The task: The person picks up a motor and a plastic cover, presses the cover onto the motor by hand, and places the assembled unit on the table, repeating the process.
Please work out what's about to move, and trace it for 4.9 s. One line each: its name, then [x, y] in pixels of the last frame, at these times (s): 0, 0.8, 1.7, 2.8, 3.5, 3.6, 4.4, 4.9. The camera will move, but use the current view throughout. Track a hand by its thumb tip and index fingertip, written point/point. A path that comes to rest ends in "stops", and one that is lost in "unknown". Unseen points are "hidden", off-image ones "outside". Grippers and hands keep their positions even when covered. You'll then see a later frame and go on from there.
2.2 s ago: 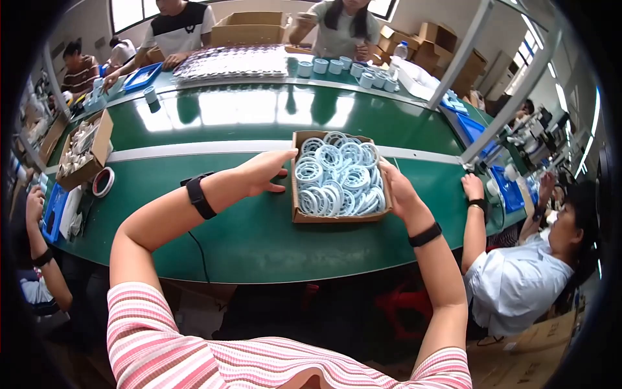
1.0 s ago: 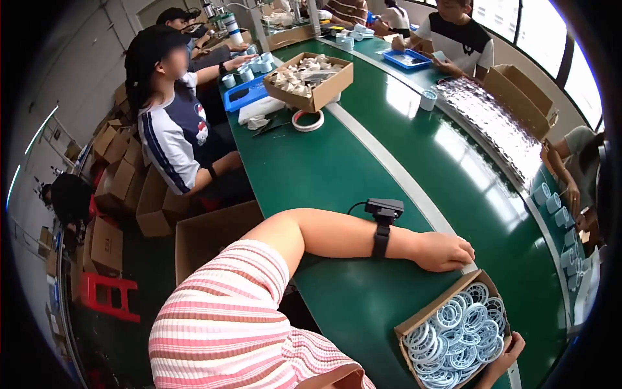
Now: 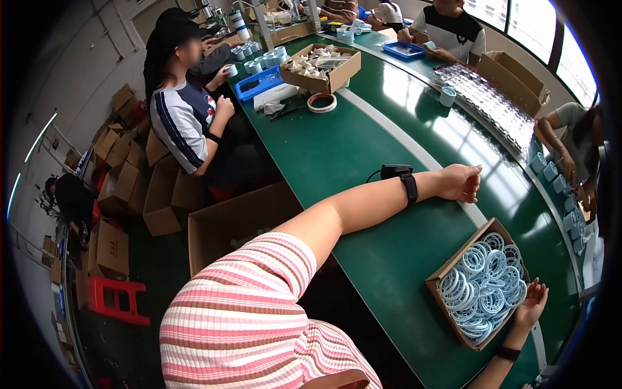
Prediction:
left hand: [478, 166]/[474, 182] [459, 179]/[445, 175] [459, 190]/[448, 185] [455, 192]/[445, 190] [466, 191]/[455, 187] [465, 181]/[454, 178] [463, 160]/[453, 166] [459, 153]/[450, 160]
right hand: [545, 288]/[541, 284] [524, 258]/[523, 266] [563, 251]/[562, 256] [558, 221]/[572, 215] [563, 243]/[572, 239] [567, 234]/[577, 223] [436, 237]/[426, 195] [553, 191]/[550, 196]

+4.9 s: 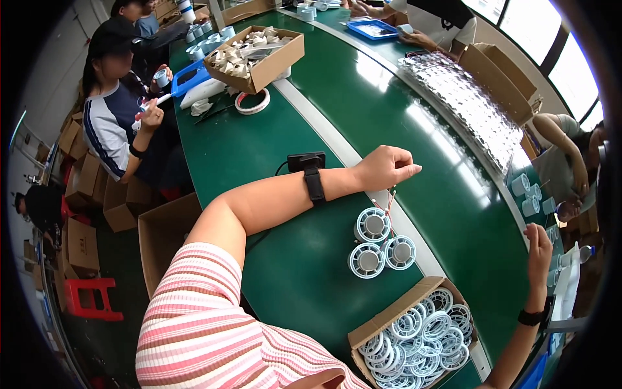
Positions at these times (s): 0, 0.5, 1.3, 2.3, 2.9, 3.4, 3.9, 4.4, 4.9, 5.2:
light blue wired motor: hidden hidden hidden hidden hidden hidden hidden [490, 333] [495, 231] [399, 210]
light blue wired motor: hidden hidden hidden hidden hidden hidden hidden hidden [484, 270] [453, 264]
left hand: [417, 170]/[405, 176] [413, 165]/[400, 174] [393, 155]/[381, 164] [387, 152]/[373, 161] [389, 130]/[377, 139] [406, 135]/[395, 144] [398, 123]/[386, 134] [407, 141]/[396, 149] [418, 160]/[426, 186] [399, 130]/[409, 150]
right hand: [530, 225]/[526, 228] [542, 215]/[550, 204] [537, 205]/[547, 202] [539, 223]/[549, 222] [525, 248]/[530, 239] [518, 295]/[526, 281] [480, 329]/[492, 321] [486, 331]/[500, 322] [496, 235]/[513, 201] [399, 218]/[398, 190]

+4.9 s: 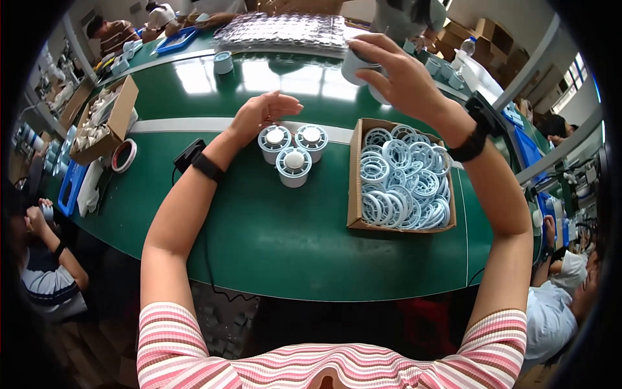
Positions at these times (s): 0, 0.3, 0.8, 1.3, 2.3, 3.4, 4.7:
light blue wired motor: [360, 64] [287, 124] [286, 132] stops
light blue wired motor: [380, 91] [358, 109] [322, 138] stops
left hand: [272, 86]/[294, 100] [244, 82]/[262, 90] [250, 84]/[266, 96] [250, 83]/[262, 95] [240, 91]/[249, 96] [226, 97]/[235, 104] [237, 93]/[245, 101]
right hand: [366, 70]/[354, 40] [294, 133]/[276, 117] [359, 56]/[362, 27] [426, 99]/[422, 92] [442, 127]/[438, 124] [447, 80]/[460, 73] [442, 98]/[453, 89]

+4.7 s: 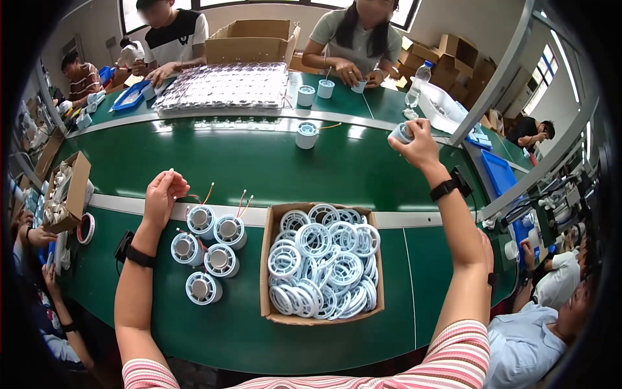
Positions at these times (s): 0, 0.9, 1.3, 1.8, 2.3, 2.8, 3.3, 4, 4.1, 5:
cardboard box of blue rings: [322, 264] [322, 264] [322, 264] [322, 264] [313, 236] [308, 248] stops
light blue wired motor: [203, 288] [203, 288] [203, 288] [203, 288] [203, 288] [203, 288] [228, 328] [278, 342] [282, 344] [307, 340]
light blue wired motor: [402, 135] [182, 325] [167, 303] stops
light blue wired motor: hidden [173, 293] [168, 273] stops
light blue plastic ring cover: hidden hidden hidden hidden hidden hidden [340, 318] [331, 321] [333, 322] [351, 326]
left hand: [169, 170]/[178, 177] [173, 163]/[179, 170] [161, 161]/[168, 168] [239, 310]/[236, 271] [281, 315]/[280, 280] [217, 314]/[209, 291] [226, 338]/[224, 311] [281, 355]/[286, 318] [283, 359]/[291, 321] [310, 354]/[318, 318]
right hand: [389, 142]/[403, 127] [194, 333]/[170, 306] [233, 372]/[224, 348] [359, 229]/[371, 200] [355, 189]/[352, 177] [333, 217]/[322, 215] [357, 308]/[341, 299] [331, 334]/[332, 312] [333, 341]/[331, 322] [349, 342]/[351, 316]

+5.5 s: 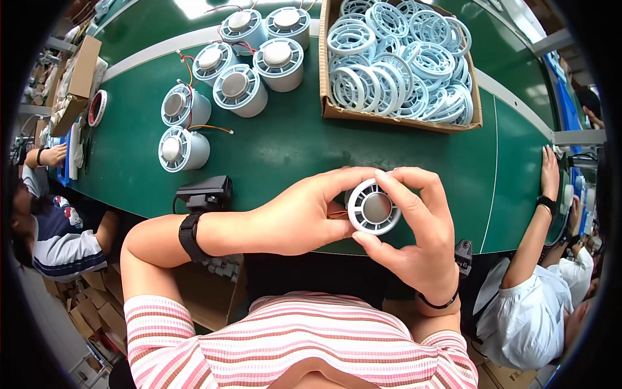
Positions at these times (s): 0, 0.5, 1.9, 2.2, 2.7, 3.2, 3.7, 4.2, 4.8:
light blue wired motor: [183, 149] [183, 149] [313, 203] [335, 207] [335, 207] [342, 208] [343, 203] [344, 202] [363, 202]
light blue plastic ring cover: hidden hidden hidden [425, 61] [390, 193] [392, 187] [406, 207] [400, 210] [363, 202]
left hand: [364, 229]/[384, 172] [355, 238]/[381, 187] [292, 226]/[323, 185] [311, 209]/[350, 178] [322, 230]/[336, 177] [325, 236]/[358, 184] [331, 232]/[359, 179] [331, 234]/[363, 176] [344, 226]/[377, 172]
right hand: [366, 232]/[377, 177] [364, 241]/[371, 182] [445, 44]/[447, 33] [414, 58]/[411, 43] [392, 226]/[389, 213] [385, 226]/[397, 180] [390, 245]/[400, 187] [395, 235]/[410, 182] [351, 228]/[364, 175]

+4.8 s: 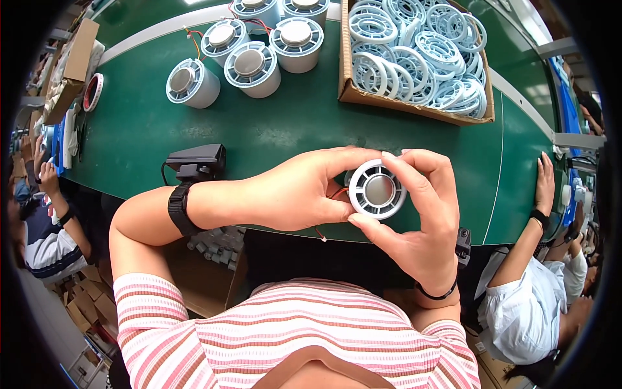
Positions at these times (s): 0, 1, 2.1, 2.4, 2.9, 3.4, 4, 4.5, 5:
light blue wired motor: [253, 69] [253, 69] [347, 188] [354, 188] [362, 196] [370, 192] [373, 193] stops
light blue plastic ring cover: hidden hidden [455, 146] [408, 181] [410, 180] [373, 194] stops
left hand: [356, 213]/[390, 160] [368, 205]/[387, 172] [336, 209]/[367, 158] [348, 219]/[373, 145] [345, 224]/[378, 170] [363, 216]/[390, 163] [366, 219]/[389, 171] [366, 219]/[388, 170] [365, 205]/[383, 168]
right hand: [364, 216]/[382, 161] [357, 208]/[360, 170] [476, 129]/[473, 106] [421, 191]/[432, 155] [400, 202]/[419, 155] [372, 221]/[397, 148] [371, 221]/[388, 162] stops

